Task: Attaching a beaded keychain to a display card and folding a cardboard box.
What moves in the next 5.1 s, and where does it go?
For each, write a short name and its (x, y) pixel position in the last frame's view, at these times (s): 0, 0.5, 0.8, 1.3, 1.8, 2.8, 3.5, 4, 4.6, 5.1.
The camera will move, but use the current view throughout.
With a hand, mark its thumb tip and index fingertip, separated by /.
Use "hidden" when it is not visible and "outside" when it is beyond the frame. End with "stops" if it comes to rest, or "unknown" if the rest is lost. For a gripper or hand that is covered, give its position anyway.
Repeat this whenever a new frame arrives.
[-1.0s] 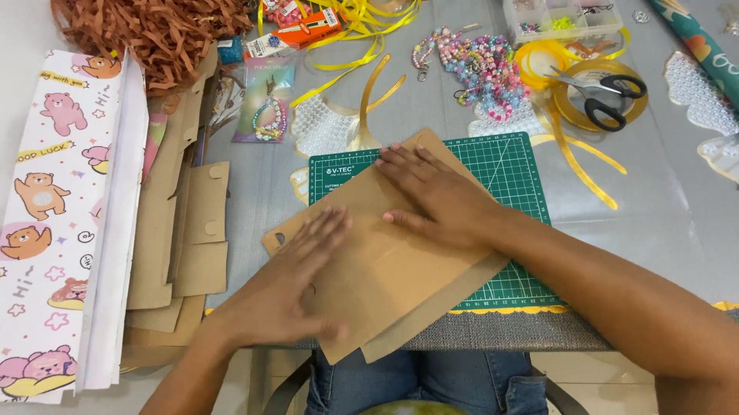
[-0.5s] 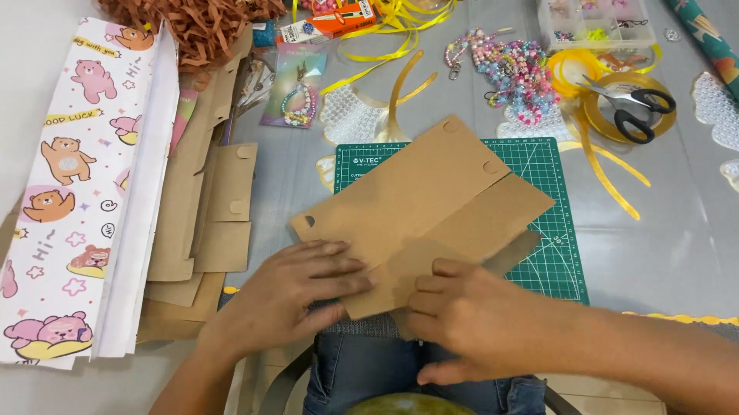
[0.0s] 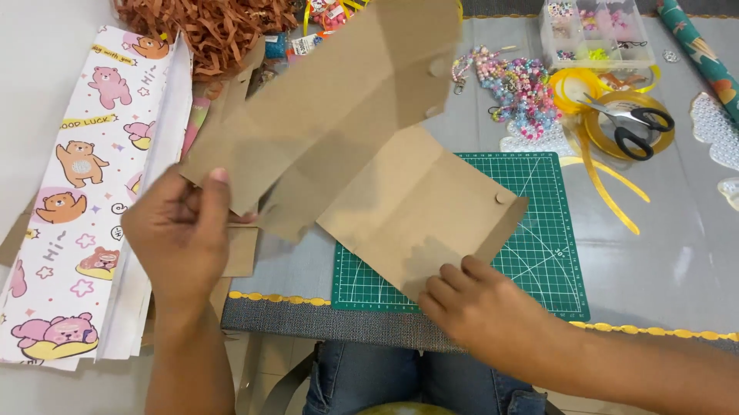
brown cardboard box blank: (364, 161) (397, 180) (421, 190) (458, 182) (465, 182) (442, 178) (440, 179) (450, 169) stops
left hand: (218, 172)/(202, 225) (242, 212)/(213, 169) (296, 254)/(279, 236) (369, 289)/(341, 233) (336, 256)/(346, 246) (375, 310)/(352, 255) (416, 309)/(376, 236) (398, 279)/(380, 241) (415, 282)/(403, 214) (414, 294)/(395, 217)
right hand: (450, 303)/(440, 301) (565, 258)/(534, 264) (563, 250)/(536, 213) (434, 281)/(432, 245) (440, 280)/(431, 247) (380, 276)/(365, 251) (446, 297)/(428, 246) (439, 249)/(440, 243) (420, 230)/(431, 195) (495, 248)/(437, 222)

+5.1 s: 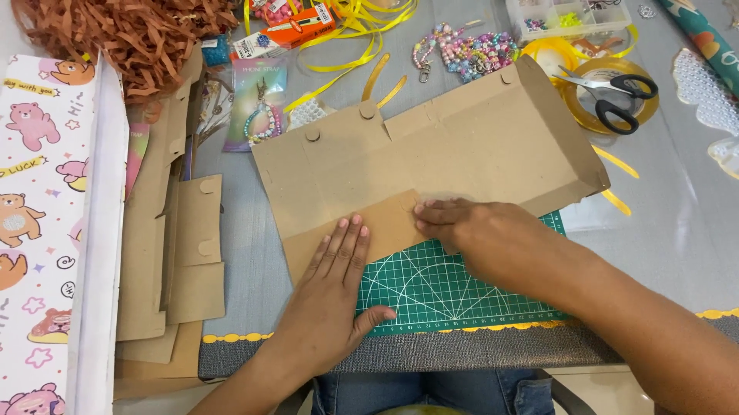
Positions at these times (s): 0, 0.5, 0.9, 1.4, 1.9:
brown cardboard box blank: (421, 164) (419, 170) (416, 170) (389, 172) (392, 166)
left hand: (398, 309)/(368, 228) (381, 346)/(357, 259) (391, 323)/(355, 258) (346, 294)/(314, 248) (380, 217)/(379, 218)
right hand: (478, 244)/(415, 224) (475, 238)/(414, 228) (455, 251)/(410, 235) (484, 266)/(467, 216) (442, 230)/(453, 234)

